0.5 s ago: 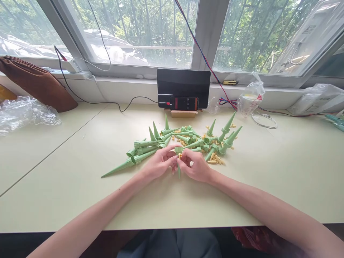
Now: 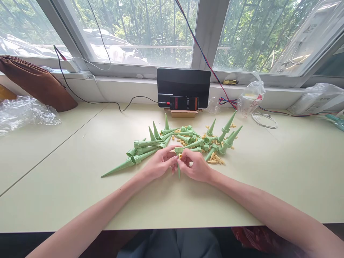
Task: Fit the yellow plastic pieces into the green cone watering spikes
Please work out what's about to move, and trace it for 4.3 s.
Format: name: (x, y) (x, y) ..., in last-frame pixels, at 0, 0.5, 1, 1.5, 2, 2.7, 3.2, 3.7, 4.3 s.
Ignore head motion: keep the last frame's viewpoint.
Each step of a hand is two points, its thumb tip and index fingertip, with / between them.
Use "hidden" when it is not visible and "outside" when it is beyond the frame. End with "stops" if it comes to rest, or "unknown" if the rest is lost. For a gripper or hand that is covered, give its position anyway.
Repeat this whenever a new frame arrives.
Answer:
green cone watering spike: (179, 158) (179, 158) (171, 149) (165, 146) (166, 146) (167, 147) (169, 148) (171, 150) (170, 151)
small yellow plastic valve: (180, 156) (180, 155) (178, 154) (173, 154) (173, 155) (177, 155) (183, 148) stops
left hand: (181, 157)/(184, 147) (180, 157)/(184, 146) (174, 149)/(174, 139) (169, 147)/(166, 138) (170, 147)/(167, 138) (171, 149)/(169, 140) (172, 150)/(171, 142) (174, 153)/(174, 143) (173, 153)/(173, 144)
right hand: (179, 162)/(185, 164) (179, 161)/(184, 164) (179, 156)/(180, 157) (180, 158)/(172, 152) (178, 159)/(174, 159) (181, 155)/(178, 157) (185, 149)/(184, 148) (185, 149)/(183, 147) (185, 149)/(182, 145)

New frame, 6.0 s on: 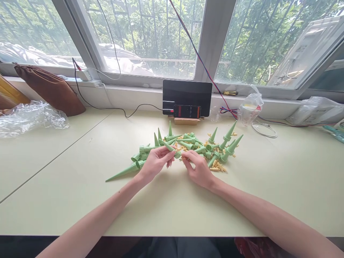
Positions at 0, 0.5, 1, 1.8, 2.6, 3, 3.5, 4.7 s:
left hand: (177, 152)/(179, 151) (174, 147)/(173, 155) (177, 151)/(175, 157) (179, 154)/(178, 158) (181, 159)/(179, 160) (181, 156)/(181, 160) stops
right hand: (185, 159)/(180, 158) (186, 158)/(181, 159) (189, 155)/(188, 159) (186, 158)/(184, 157) (184, 161)/(183, 160) (184, 161)/(182, 159) (184, 160)/(183, 160) (183, 161)/(180, 159)

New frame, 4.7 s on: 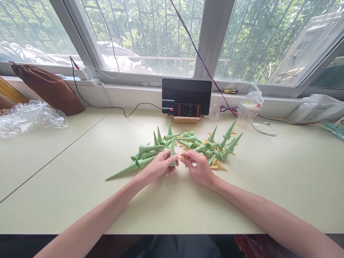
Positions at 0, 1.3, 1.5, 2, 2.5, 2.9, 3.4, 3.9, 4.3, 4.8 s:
right hand: (183, 160)/(179, 158) (183, 159)/(180, 159) (183, 159)/(180, 159) (182, 160)/(180, 159) (182, 160)/(180, 158) (182, 159)/(181, 160) (182, 159)/(182, 164) (181, 161)/(180, 166) (182, 160)/(182, 168) (181, 160)/(183, 163)

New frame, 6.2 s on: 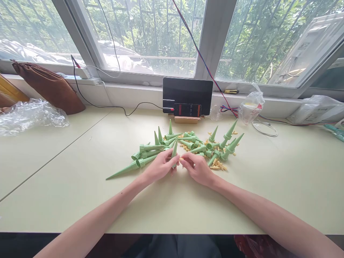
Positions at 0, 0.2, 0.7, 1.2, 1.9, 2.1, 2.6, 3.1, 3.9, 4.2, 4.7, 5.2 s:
left hand: (182, 156)/(180, 161) (182, 157)/(180, 163) (182, 156)/(181, 161) (181, 156)/(180, 162) (181, 157)/(180, 163) (182, 156)/(180, 163) (181, 156)/(180, 163) (182, 157)/(181, 165) (185, 160)/(183, 162) stops
right hand: (182, 161)/(181, 164) (183, 159)/(183, 168) (181, 162)/(181, 162) (181, 161)/(181, 163) (183, 160)/(186, 169) (183, 160)/(185, 169) (181, 162)/(183, 167) (182, 160)/(184, 170) (181, 160)/(182, 169) (182, 161)/(183, 170) (183, 160)/(182, 171) (181, 161)/(183, 169)

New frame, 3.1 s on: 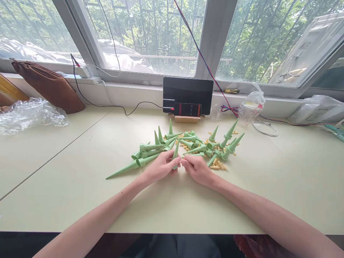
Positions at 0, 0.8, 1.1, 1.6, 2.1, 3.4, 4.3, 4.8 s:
left hand: (183, 157)/(181, 164) (185, 160)/(183, 161) (186, 161)/(183, 162) (186, 164)/(184, 163) (185, 162)/(184, 162) (186, 163)/(185, 163) (186, 165)/(184, 165) (185, 162)/(184, 166)

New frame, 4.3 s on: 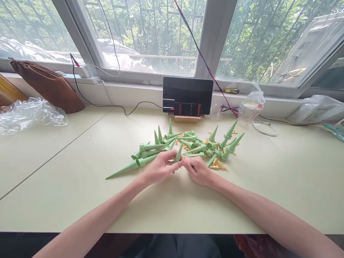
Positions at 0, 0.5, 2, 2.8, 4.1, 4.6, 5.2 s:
green cone watering spike: (178, 157) (178, 157) (178, 157) (178, 158) (183, 161) (187, 158) (218, 119)
right hand: (183, 160)/(184, 172) (183, 160)/(187, 173) (183, 161)/(187, 172) (183, 160)/(190, 172) (187, 156)/(186, 155) (191, 155)/(190, 160) (223, 107)/(222, 118)

